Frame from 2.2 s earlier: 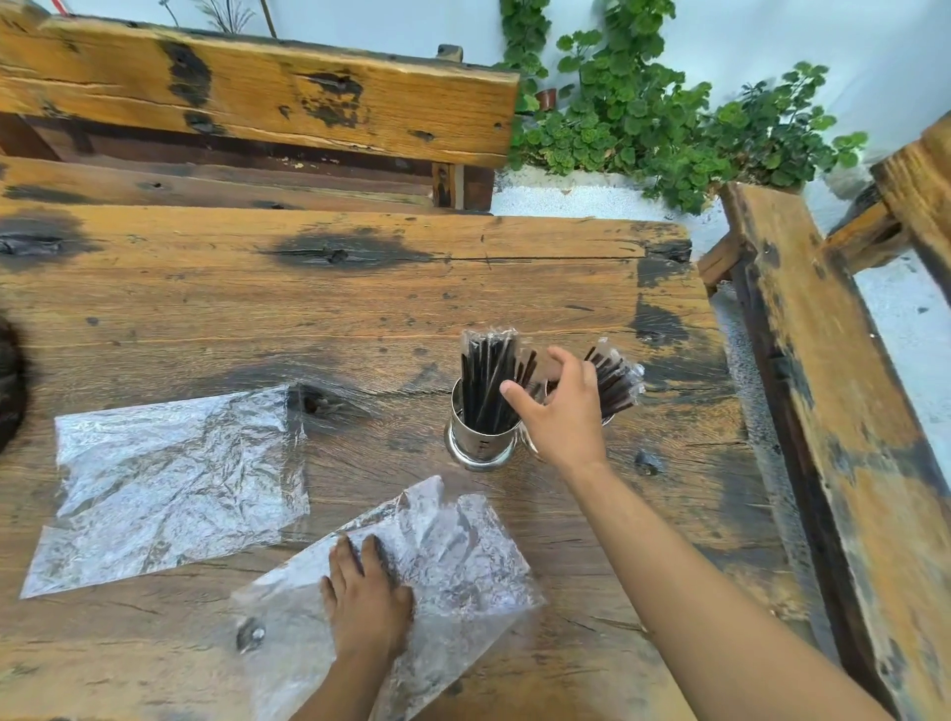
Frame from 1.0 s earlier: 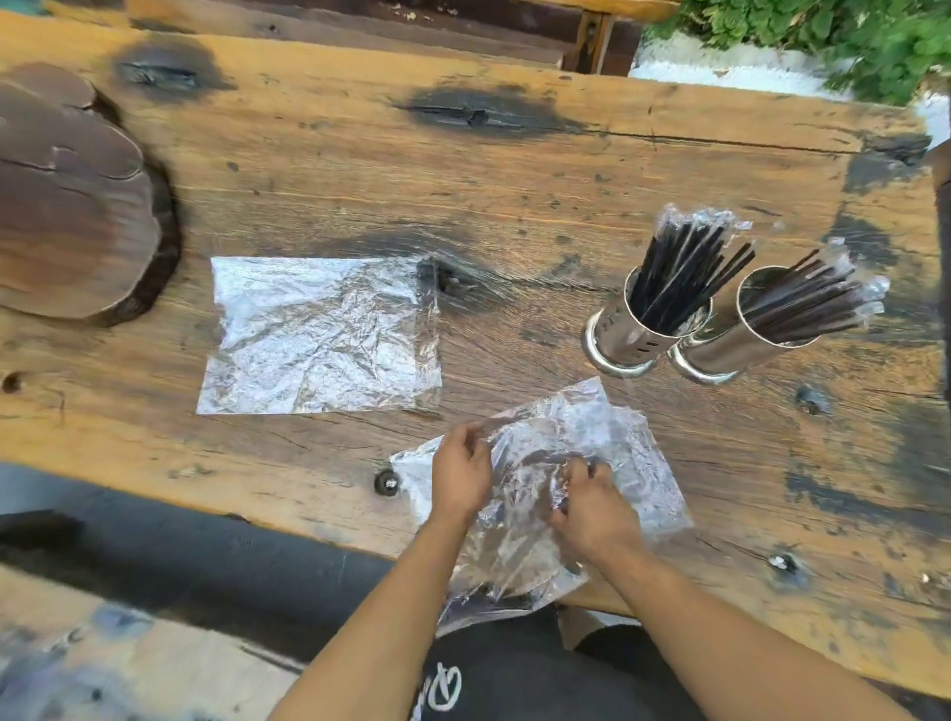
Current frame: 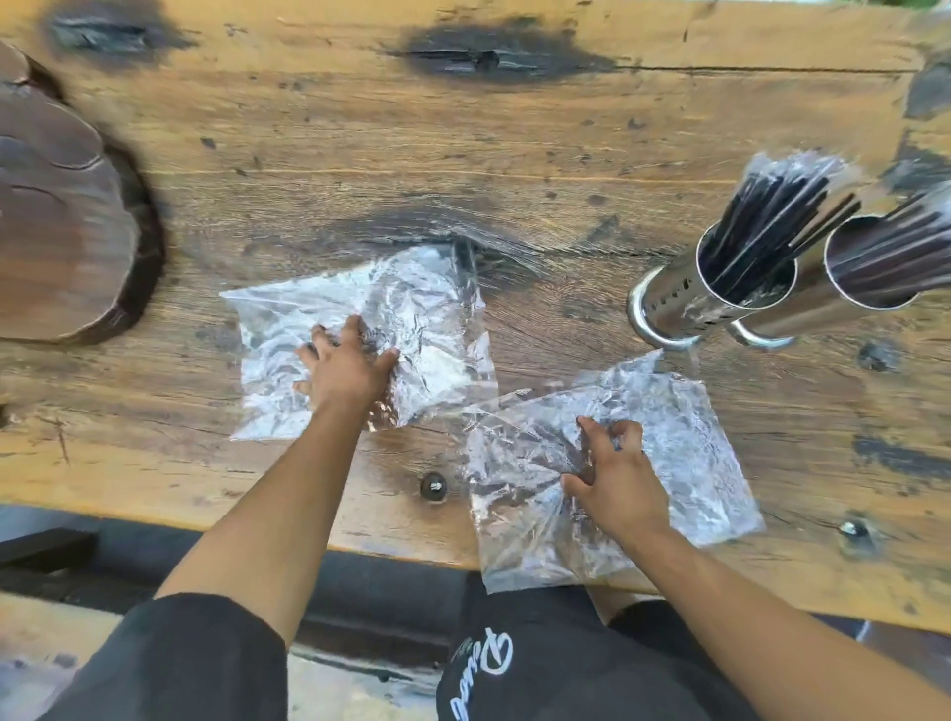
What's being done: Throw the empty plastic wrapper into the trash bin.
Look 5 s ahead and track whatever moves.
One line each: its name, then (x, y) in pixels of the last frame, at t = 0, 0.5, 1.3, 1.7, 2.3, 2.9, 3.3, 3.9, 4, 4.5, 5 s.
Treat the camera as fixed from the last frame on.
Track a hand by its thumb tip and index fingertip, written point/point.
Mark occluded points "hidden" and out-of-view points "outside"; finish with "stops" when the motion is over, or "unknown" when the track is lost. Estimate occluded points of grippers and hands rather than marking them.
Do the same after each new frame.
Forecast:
clear plastic wrapper: (606, 476) (681, 543) outside outside outside outside (806, 674) (756, 603) (752, 602) (809, 629) (846, 628)
clear plastic wrapper: (361, 342) (473, 429) (771, 554) (921, 621) outside (869, 644) (803, 604) (762, 562) (758, 560) (803, 589) (790, 575)
left hand: (395, 352)/(353, 321) (495, 443)/(471, 420) (766, 571)/(758, 540) (942, 618)/(936, 595) outside (894, 653)/(891, 641) (835, 609)/(832, 609) (769, 577)/(770, 576) (763, 575)/(764, 573) (812, 608)/(808, 601) (891, 666)/(874, 641)
right hand: (566, 478)/(586, 422) (678, 528)/(670, 513) outside outside outside outside (811, 665)/(813, 661) (752, 589)/(758, 591) (746, 587)/(754, 593) (792, 622)/(784, 622) (863, 682)/(842, 681)

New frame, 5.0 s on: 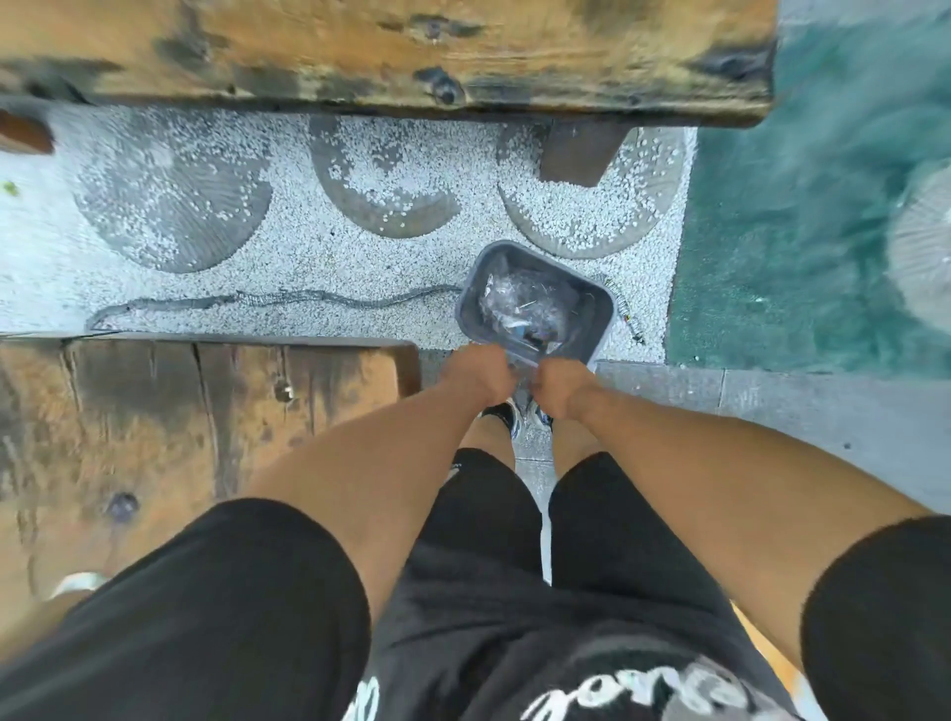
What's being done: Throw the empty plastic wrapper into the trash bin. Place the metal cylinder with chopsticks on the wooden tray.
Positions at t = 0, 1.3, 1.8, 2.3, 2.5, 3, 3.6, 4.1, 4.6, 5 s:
perforated metal cylinder with black chopsticks: (71, 592) (71, 592) (71, 592) (71, 592) (71, 592) (162, 644) (211, 718) outside outside outside
metal cylinder with brown chopsticks: (21, 674) (21, 674) (21, 674) (21, 674) (21, 674) (21, 670) outside outside outside outside
left hand: (512, 370)/(492, 379) outside/(347, 712) outside outside outside outside outside outside outside outside
right hand: (538, 385)/(544, 395) (399, 620)/(422, 622) (307, 684)/(333, 680) (150, 692)/(128, 599) (99, 706)/(69, 596) outside/(51, 630) outside outside outside outside

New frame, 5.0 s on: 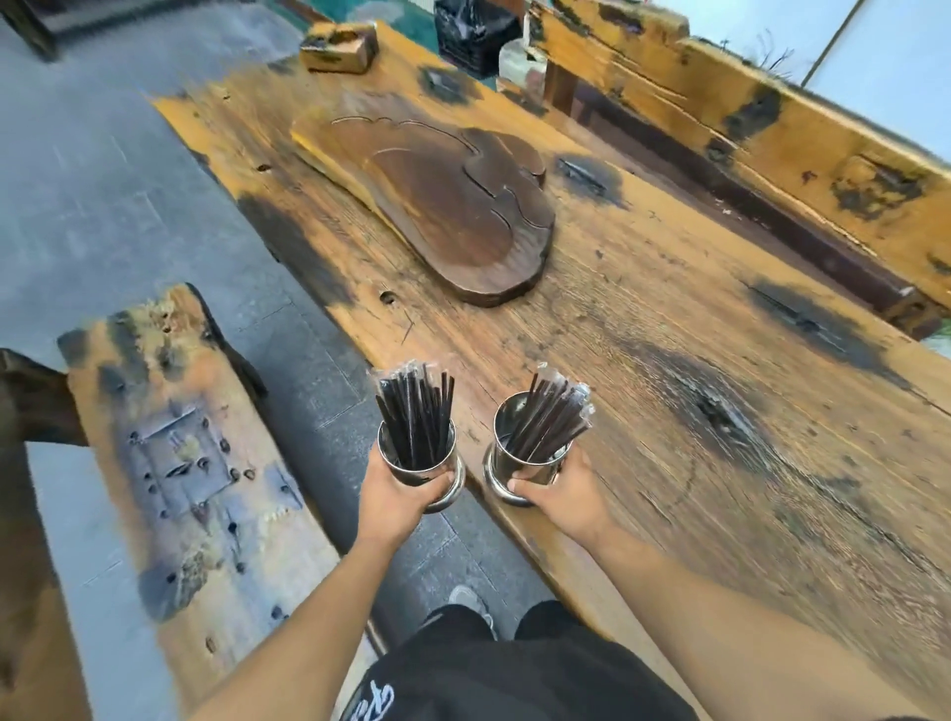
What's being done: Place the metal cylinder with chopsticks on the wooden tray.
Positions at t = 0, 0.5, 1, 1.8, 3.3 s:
perforated metal cylinder with black chopsticks: (422, 459) (350, 362) (312, 243) (282, 159) (379, 117)
metal cylinder with brown chopsticks: (526, 450) (443, 354) (387, 241) (337, 172) (414, 157)
left hand: (458, 480)/(412, 432) (375, 369)/(333, 340) (334, 256)/(305, 225) (290, 174)/(285, 145) (374, 128)/(386, 101)
right hand: (509, 483)/(538, 451) (425, 377)/(455, 352) (369, 263)/(402, 247) (318, 192)/(336, 183) (388, 165)/(417, 174)

